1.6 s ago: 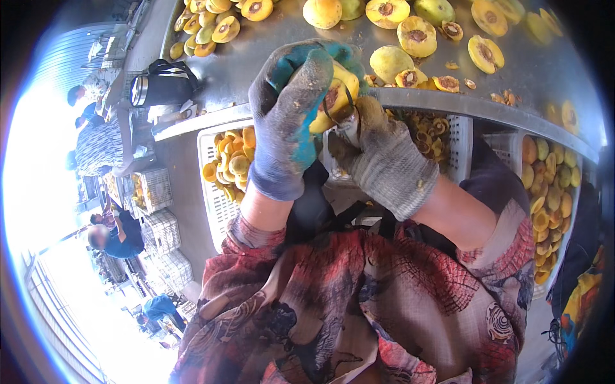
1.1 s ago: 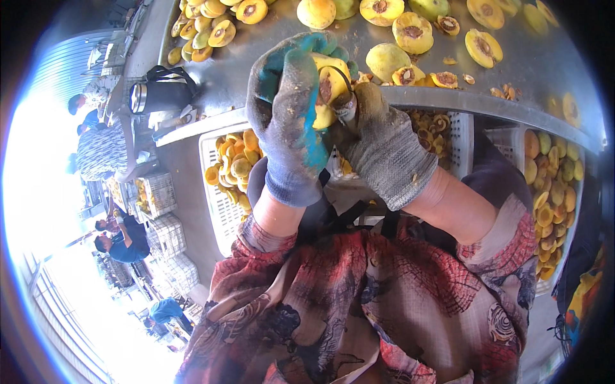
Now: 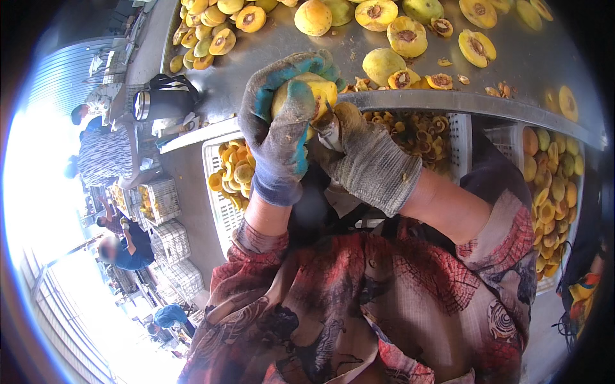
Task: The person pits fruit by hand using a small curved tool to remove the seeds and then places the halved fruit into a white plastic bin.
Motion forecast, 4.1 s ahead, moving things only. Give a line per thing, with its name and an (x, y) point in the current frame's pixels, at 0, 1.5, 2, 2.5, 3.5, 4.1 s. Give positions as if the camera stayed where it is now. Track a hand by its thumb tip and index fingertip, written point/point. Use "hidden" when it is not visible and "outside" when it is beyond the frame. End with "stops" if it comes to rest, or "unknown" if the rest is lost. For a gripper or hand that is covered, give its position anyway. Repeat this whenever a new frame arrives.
curved metal pitting tool: (328, 129) (376, 70) (357, 80) (340, 89) (358, 104) (350, 113)
yellow peach half: (307, 98) (283, 74) hidden hidden hidden hidden
orange-yellow peach half: (313, 17) (313, 17) (313, 17) (315, 22) (320, 86) (320, 77)
left hand: (303, 91)/(301, 68) (249, 76)/(259, 57) (221, 68)/(210, 53) (310, 21)/(302, 7) (302, 70)/(325, 52) (320, 72)/(306, 36)
right hand: (308, 154)/(308, 127) (351, 98)/(362, 84) (357, 89)/(348, 89) (369, 79)/(353, 76) (357, 128)/(360, 109) (327, 134)/(330, 112)

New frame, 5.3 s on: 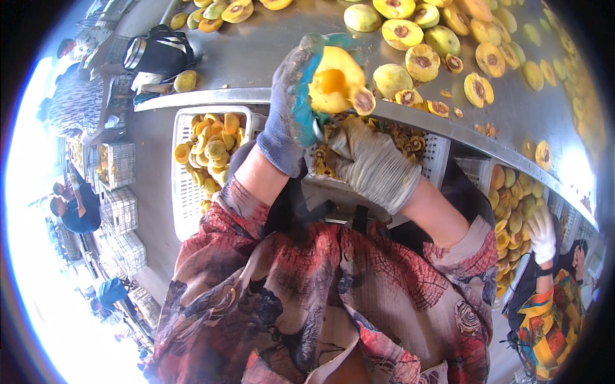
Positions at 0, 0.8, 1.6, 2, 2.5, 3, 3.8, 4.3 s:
curved metal pitting tool: (332, 134) hidden (358, 89) (363, 98) (348, 109) (344, 124) (351, 128) (342, 134)
green-skinned peach half: (362, 17) (349, 17) (304, 47) (340, 72) (336, 84) (338, 87) (343, 90) (343, 94)
left hand: (313, 54)/(334, 41) (361, 31)/outside (264, 25)/(317, 26) (315, 40)/(349, 34) (325, 61)/(341, 44) (332, 70)/(349, 52) (361, 80)/(367, 62) (357, 97)/(359, 74)
right hand: (331, 156)/(332, 140) (344, 172)/(340, 157) (346, 106)/(363, 91) (350, 119)/(363, 98) (335, 130)/(336, 103) (321, 144)/(322, 135) (329, 151)/(324, 155) (319, 157)/(327, 158)

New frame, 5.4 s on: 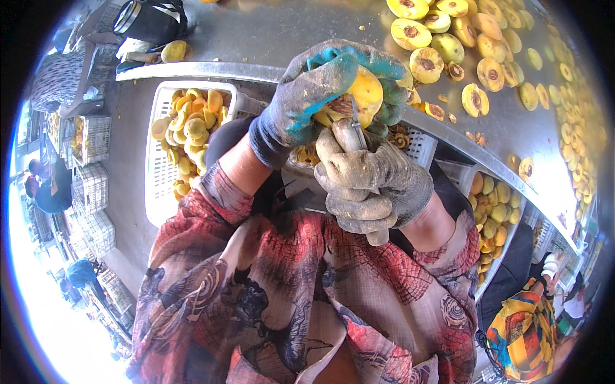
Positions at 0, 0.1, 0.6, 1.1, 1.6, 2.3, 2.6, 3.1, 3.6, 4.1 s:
curved metal pitting tool: (351, 134) (349, 133) (324, 127) (357, 133) (364, 151) (335, 133) (332, 129) (328, 138) (339, 137) (341, 149)
green-skinned peach half: (354, 98) (351, 96) (327, 86) (187, 119) hidden hidden hidden hidden hidden hidden
left hand: (335, 72)/(364, 60) (331, 71)/(367, 58) (307, 62)/(322, 51) (195, 113)/(196, 103) (210, 120)/(199, 110) (180, 97)/(166, 93) (169, 120)/(150, 123) (192, 107)/(185, 95) (210, 101)/(198, 90) (196, 110)/(184, 98)
right hand: (362, 159)/(341, 166) (361, 155)/(343, 165) (298, 151)/(311, 151) (358, 147)/(350, 112) (350, 161)/(362, 134) (324, 147)/(336, 121) (319, 145)/(328, 123) (319, 150)/(324, 127) (329, 155)/(334, 131) (327, 158)/(336, 133)

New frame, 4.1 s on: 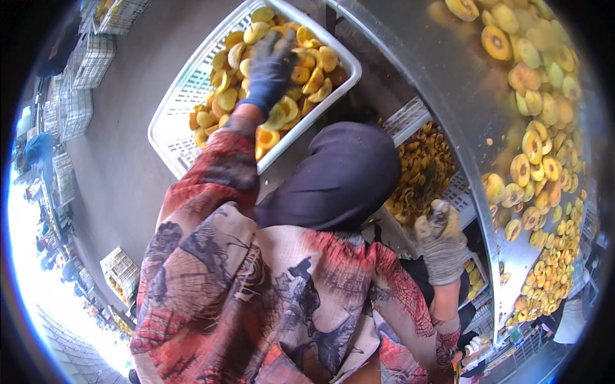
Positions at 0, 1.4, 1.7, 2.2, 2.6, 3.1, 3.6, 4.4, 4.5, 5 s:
curved metal pitting tool: (437, 221) (450, 207) (487, 231) (522, 239) (482, 189) (478, 194) (480, 214) (472, 240) (478, 246) (465, 219)
pale yellow peach half: (493, 188) (493, 188) (493, 188) (520, 165) (507, 192) (514, 217) (513, 225) (484, 209) (487, 207) (502, 214)
left hand: (294, 55)/(293, 34) (314, 91)/(317, 81) (489, 187)/(511, 193) (534, 160)/(530, 155) (528, 180)/(522, 177) (528, 224)/(533, 198) (529, 226)/(531, 212) (485, 217)/(505, 196) (486, 213)/(505, 196) (522, 206)/(524, 198)
right hand: (423, 219)/(440, 204) (441, 218)/(462, 193) (472, 241)/(494, 219) (516, 239)/(511, 230) (468, 199)/(477, 188) (459, 202)/(473, 187) (471, 223)/(475, 200) (454, 263)/(447, 252) (461, 269)/(454, 256) (447, 234)/(462, 214)

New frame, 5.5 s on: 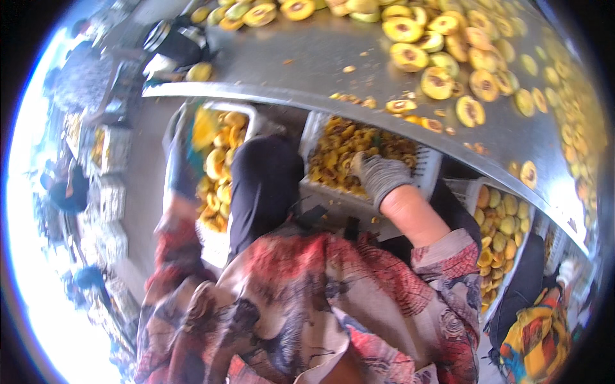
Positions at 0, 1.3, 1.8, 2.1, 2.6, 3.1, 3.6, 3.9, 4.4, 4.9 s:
curved metal pitting tool: hidden (371, 112) (358, 121) (350, 127) (350, 140) (344, 146) (357, 151) (349, 153) (353, 165) hidden
yellow peach half: (408, 58) (357, 87) (357, 99) (358, 104) (353, 110) (354, 108) (351, 121) (352, 118) (250, 113) hidden
left hand: (187, 112)/(200, 104) (344, 58)/(362, 65) (352, 77)/(360, 65) (347, 82)/(357, 68) (360, 93)/(364, 81) (367, 120)/(368, 92) (358, 126)/(364, 97) (362, 137)/(378, 100) (229, 90)/(252, 81) (385, 69)/(376, 37)
right hand: (365, 168)/(365, 159) (358, 136)/(376, 117) (348, 148)/(355, 130) (335, 148)/(339, 126) (331, 153)/(328, 152) (327, 163)/(333, 164) (350, 181)/(344, 182) (342, 187)/(330, 181) (358, 173)/(358, 161) (353, 183)/(350, 179)

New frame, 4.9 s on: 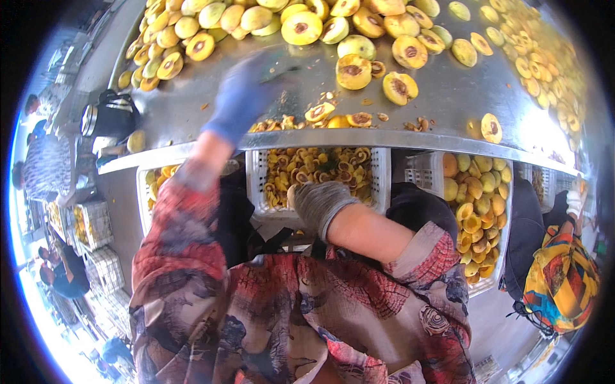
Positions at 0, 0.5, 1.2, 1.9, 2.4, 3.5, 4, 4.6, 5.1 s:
curved metal pitting tool: hidden hidden (274, 148) (258, 159) (256, 184) (259, 209) (301, 175) (316, 157) (336, 133)
yellow peach half with ragged face: (354, 71) (292, 55) (241, 139) (251, 144) (247, 159) (239, 170) (177, 166) hidden hidden
yellow peach half with split pit: (400, 87) (400, 87) (400, 87) (400, 87) (400, 87) (400, 87) (400, 87) (402, 87) (260, 81)
left hand: (293, 80)/(276, 49) (278, 41)/(299, 38) (226, 120)/(239, 97) (248, 143)/(244, 114) (249, 144)/(256, 118) (251, 182)/(258, 148) (153, 152)/(170, 126) (401, 83)/(404, 52) (250, 57)/(272, 57)
right hand: (301, 204)/(299, 199) (306, 211)/(306, 203) (265, 162)/(280, 143) (241, 174)/(237, 148) (251, 211)/(256, 210) (268, 237)/(263, 231) (305, 185)/(304, 171) (305, 208)/(299, 197) (323, 156)/(328, 136)

